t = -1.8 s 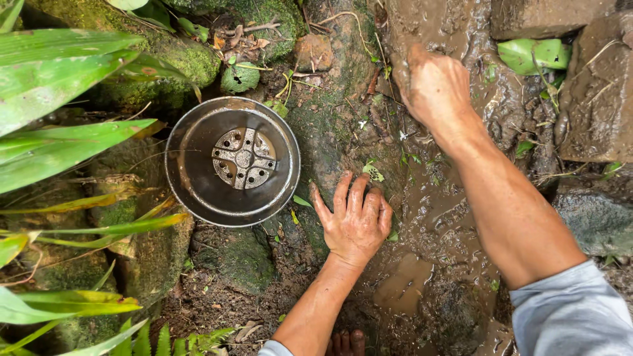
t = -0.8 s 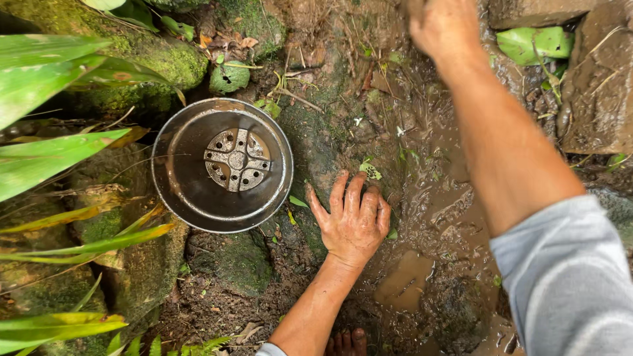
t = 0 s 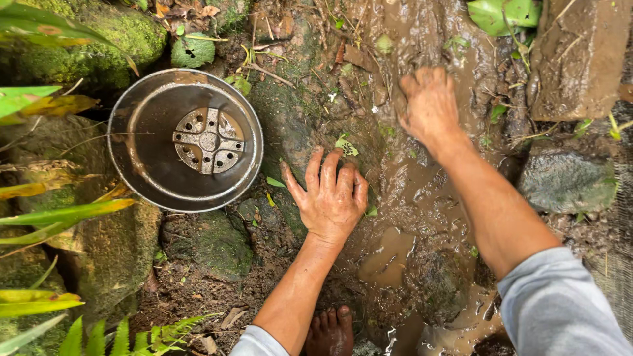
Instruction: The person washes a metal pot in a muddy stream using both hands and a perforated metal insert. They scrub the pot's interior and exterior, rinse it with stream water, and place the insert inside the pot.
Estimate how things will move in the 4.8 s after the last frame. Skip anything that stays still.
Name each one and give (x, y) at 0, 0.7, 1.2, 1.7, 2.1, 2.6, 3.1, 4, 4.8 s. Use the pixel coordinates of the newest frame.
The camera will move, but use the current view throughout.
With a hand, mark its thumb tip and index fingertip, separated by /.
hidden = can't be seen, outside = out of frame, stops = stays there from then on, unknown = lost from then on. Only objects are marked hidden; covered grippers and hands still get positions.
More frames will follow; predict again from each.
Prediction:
long muddy stick: hidden hidden (447, 37) (606, 72) outside hidden hidden (618, 149) (618, 149)
twig with pale green leaf: (384, 44) (384, 44) (384, 44) (384, 44) (384, 44) (384, 44) (384, 44) (368, 81) (426, 139)
right hand: (401, 100)/(407, 87) (437, 45)/(437, 26) (445, 35)/(450, 28) (612, 111)/(618, 111) (605, 193)/(615, 195) (425, 73)/(433, 56) (413, 91)/(409, 69) (387, 121)/(388, 111) (447, 175)/(454, 158)

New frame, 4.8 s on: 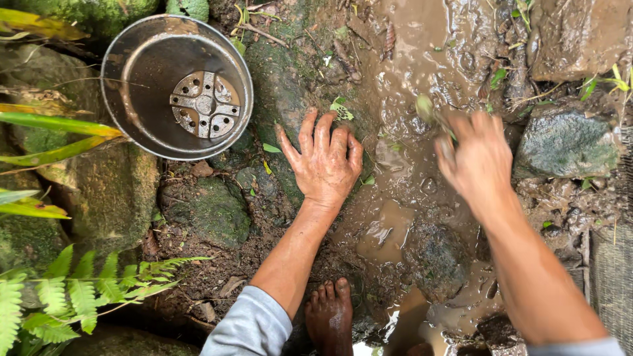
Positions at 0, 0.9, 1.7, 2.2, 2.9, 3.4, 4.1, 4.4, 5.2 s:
left hand: (348, 136)/(343, 130) (349, 136)/(345, 130) (376, 189)/(375, 173) (384, 207)/(384, 214) (377, 194)/(398, 191) (375, 193)/(390, 197) (369, 187)/(401, 183) (375, 198)/(405, 195) (548, 276)/(539, 252)
right hand: (446, 141)/(454, 123) (419, 60)/(418, 45) (407, 131)/(406, 98) (399, 151)/(405, 117) (389, 193)/(396, 163) (405, 123)/(428, 90) (386, 183)/(399, 167) (384, 203)/(392, 190) (632, 263)/outside

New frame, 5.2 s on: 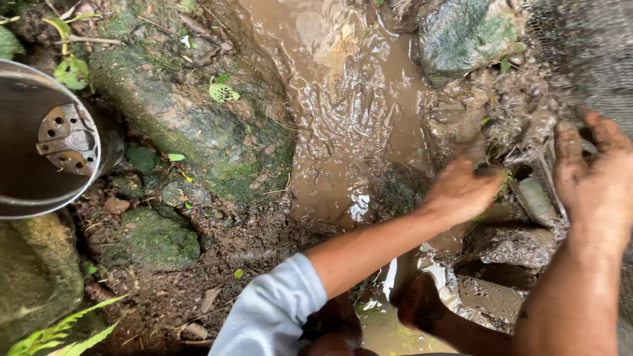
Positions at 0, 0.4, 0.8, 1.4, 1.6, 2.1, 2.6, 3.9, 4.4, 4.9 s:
left hand: (491, 171)/(481, 150) (336, 161)/(316, 127) (339, 161)/(330, 151) (334, 100)/(321, 70) (342, 97)/(322, 71) (336, 89)/(330, 58) (335, 80)/(331, 49) (337, 74)/(337, 73) (347, 48)/(332, 49) (345, 56)/(332, 58)
right hand: (561, 128)/(572, 114) (338, 111)/(357, 62) (349, 112)/(361, 77) (348, 102)/(356, 42) (344, 87)/(358, 44) (355, 86)/(355, 49) (340, 68)/(351, 44) (339, 80)/(344, 42) (337, 55)/(354, 38) (343, 65)/(345, 42)

